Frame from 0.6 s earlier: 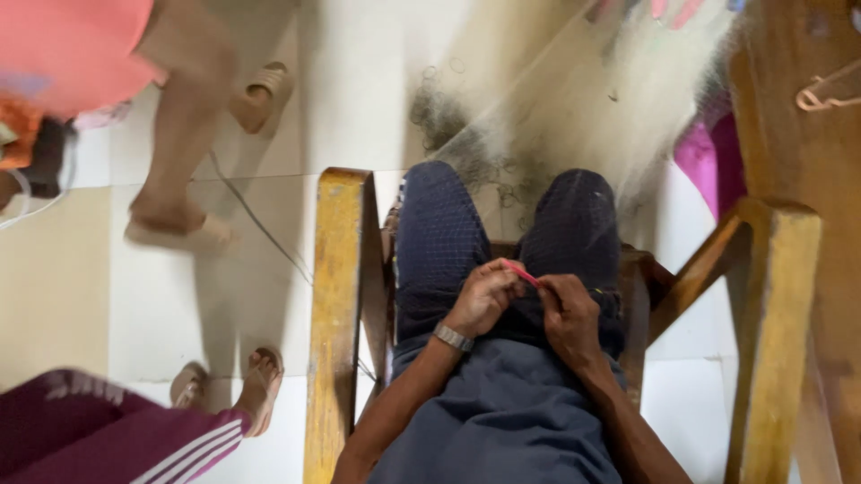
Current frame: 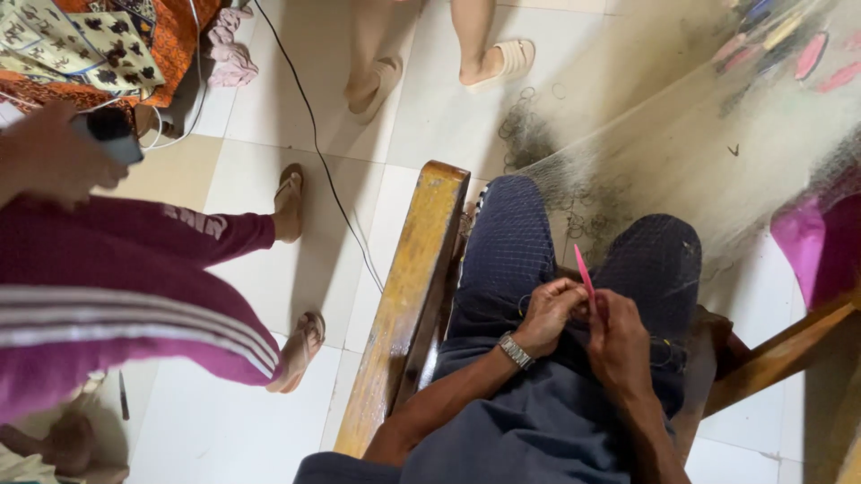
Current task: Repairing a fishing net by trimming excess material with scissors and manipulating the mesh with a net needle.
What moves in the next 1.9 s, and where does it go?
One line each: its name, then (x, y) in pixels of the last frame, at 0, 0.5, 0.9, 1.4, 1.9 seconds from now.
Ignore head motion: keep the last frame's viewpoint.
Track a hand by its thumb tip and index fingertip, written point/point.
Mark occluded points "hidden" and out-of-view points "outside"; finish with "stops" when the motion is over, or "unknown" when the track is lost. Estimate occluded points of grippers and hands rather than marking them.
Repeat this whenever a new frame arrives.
pink net needle: (587, 280) (586, 280) (593, 282) (602, 237) (630, 284)
right hand: (593, 309)/(592, 301) (602, 310)/(603, 294) (590, 274)/(587, 266) (608, 228)/(593, 234) (610, 278)/(596, 272)

